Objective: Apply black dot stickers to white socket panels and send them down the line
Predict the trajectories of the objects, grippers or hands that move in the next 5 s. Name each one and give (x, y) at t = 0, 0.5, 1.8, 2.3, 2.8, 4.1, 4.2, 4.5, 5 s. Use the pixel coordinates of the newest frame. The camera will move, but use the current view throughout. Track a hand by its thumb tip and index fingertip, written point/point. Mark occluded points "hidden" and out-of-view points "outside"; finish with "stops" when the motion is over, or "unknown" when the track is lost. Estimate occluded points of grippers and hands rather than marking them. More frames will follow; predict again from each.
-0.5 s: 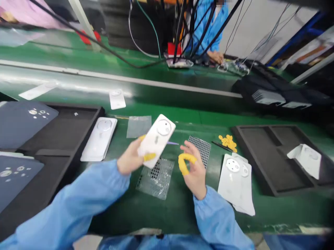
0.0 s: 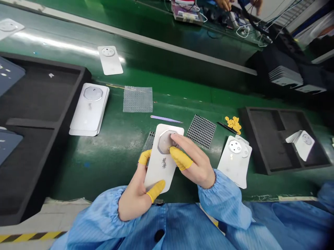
white panel with round camera module: (164, 158) (161, 160) (154, 166) (151, 170) (150, 171) (139, 177) (145, 178) (149, 182) (149, 180)
clear sheet of black dot stickers: (149, 144) (149, 144) (149, 144) (149, 144) (149, 144) (160, 150) (160, 144) stops
left hand: (165, 180)/(159, 152) (163, 180)/(157, 154) (151, 157)/(152, 142) (156, 155)/(153, 149) (153, 165)/(152, 159) (140, 162)/(143, 160) (150, 165)/(151, 162) (152, 167)/(154, 158) (150, 166)/(154, 158)
right hand: (175, 157)/(171, 144) (170, 162)/(163, 154) (170, 153)/(173, 136) (163, 156)/(167, 142) (162, 159)/(168, 144) (161, 164)/(155, 157) (160, 166)/(155, 157) (155, 161)/(147, 158) (154, 157)/(149, 153)

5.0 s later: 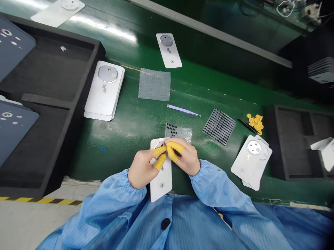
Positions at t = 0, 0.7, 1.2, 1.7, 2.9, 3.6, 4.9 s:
white panel with round camera module: (161, 170) (165, 169) (166, 171) (166, 167) (160, 162) (254, 161) (254, 161)
white panel with round camera module: (169, 51) (169, 51) (169, 51) (169, 51) (169, 51) (207, 58) (175, 175)
left hand: (164, 158)/(169, 150) (159, 165)/(160, 148) (163, 168)/(166, 161) (169, 153)/(169, 153) (172, 156)/(168, 150) (210, 52)/(206, 37) (173, 159)/(175, 153)
right hand: (170, 149)/(165, 145) (167, 166)/(160, 152) (166, 167)/(158, 151) (177, 151)/(184, 133) (169, 154)/(177, 129) (266, 155)/(278, 145) (184, 158)/(177, 154)

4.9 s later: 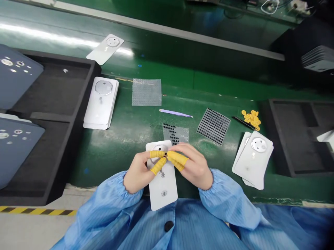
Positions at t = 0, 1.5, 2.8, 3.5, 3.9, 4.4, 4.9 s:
white panel with round camera module: (162, 175) (144, 170) (150, 160) (134, 157) (161, 167) (162, 165) (120, 160)
left hand: (166, 161)/(169, 156) (151, 164)/(150, 147) (161, 152)/(155, 148) (138, 148)/(133, 134) (166, 158)/(167, 152) (162, 159)/(166, 153) (122, 148)/(112, 134)
right hand: (176, 159)/(167, 156) (166, 172)/(159, 160) (170, 155)/(169, 142) (176, 153)/(171, 146) (174, 157)/(168, 149) (166, 155)/(162, 153) (170, 151)/(166, 146)

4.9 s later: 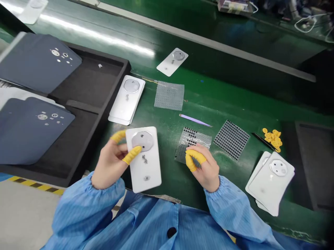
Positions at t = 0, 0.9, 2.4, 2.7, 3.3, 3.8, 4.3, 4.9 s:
white panel with round camera module: (144, 159) (175, 173) (180, 169) (183, 168) (273, 178) (276, 182) stops
white panel with round camera module: (172, 62) (172, 62) (172, 62) (172, 62) (172, 62) (200, 65) (161, 138) (176, 159)
clear sheet of black dot stickers: (193, 147) (193, 147) (193, 147) (193, 147) (193, 147) (193, 147) (198, 146) (203, 150)
left hand: (145, 147)/(134, 131) (173, 169)/(181, 161) (188, 162)/(185, 160) (194, 162)/(188, 157) (210, 111)/(203, 100) (205, 67)/(199, 62) (170, 142)/(166, 134) (179, 160)/(176, 157)
right hand: (187, 157)/(185, 152) (182, 173)/(177, 161) (188, 166)/(204, 141) (188, 160)/(203, 139) (290, 172)/(310, 165) (246, 182)/(261, 172) (201, 162)/(201, 153) (193, 169)/(192, 158)

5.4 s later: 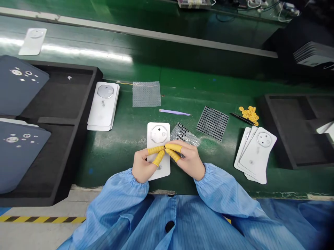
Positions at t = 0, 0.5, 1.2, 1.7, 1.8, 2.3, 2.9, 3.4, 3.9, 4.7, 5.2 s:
white panel with round camera module: (159, 151) (158, 150) (123, 159) (157, 160) (156, 160) (155, 156) (134, 165) (166, 164) (164, 163) (114, 158) (151, 160)
clear sheet of black dot stickers: (184, 139) (184, 139) (184, 139) (184, 139) (184, 139) (184, 139) (177, 142) (172, 137) (163, 125) stops
left hand: (164, 154)/(164, 148) (162, 154)/(164, 150) (132, 158)/(132, 153) (159, 169)/(149, 140) (160, 171)/(147, 141) (161, 167)/(151, 143) (137, 149)/(126, 141) (167, 156)/(171, 154) (163, 158)/(169, 150) (116, 153)/(86, 132) (157, 165)/(150, 141)
right hand: (169, 152)/(164, 149) (167, 152)/(162, 148) (167, 150)/(164, 148) (166, 159)/(157, 156) (165, 164)/(157, 158) (164, 164)/(157, 148) (175, 151)/(172, 140) (172, 161)/(166, 150) (170, 151)/(164, 148) (169, 146)/(163, 140) (157, 167)/(149, 154)

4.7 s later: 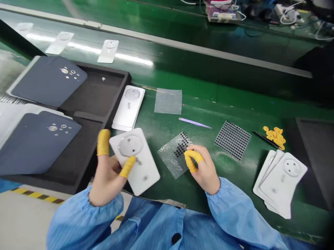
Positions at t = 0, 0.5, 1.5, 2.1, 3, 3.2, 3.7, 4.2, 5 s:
white panel with round camera module: (136, 161) (175, 172) (188, 175) (189, 171) (291, 181) (285, 179) (292, 182) stops
clear sheet of black dot stickers: (177, 154) (177, 154) (177, 154) (177, 154) (180, 154) (181, 155) (181, 153) stops
left hand: (138, 157)/(113, 131) (177, 177)/(173, 151) (185, 167)/(181, 146) (184, 160)/(182, 154) (182, 164)/(186, 155) (173, 153)/(168, 136) (176, 157)/(170, 148) (180, 159)/(177, 152) (178, 158)/(178, 155)
right hand: (187, 158)/(183, 151) (179, 179)/(172, 165) (191, 166)/(199, 143) (190, 166)/(196, 142) (296, 167)/(318, 161) (274, 164)/(291, 154) (185, 162)/(181, 157) (186, 163)/(176, 158) (184, 158)/(181, 155)

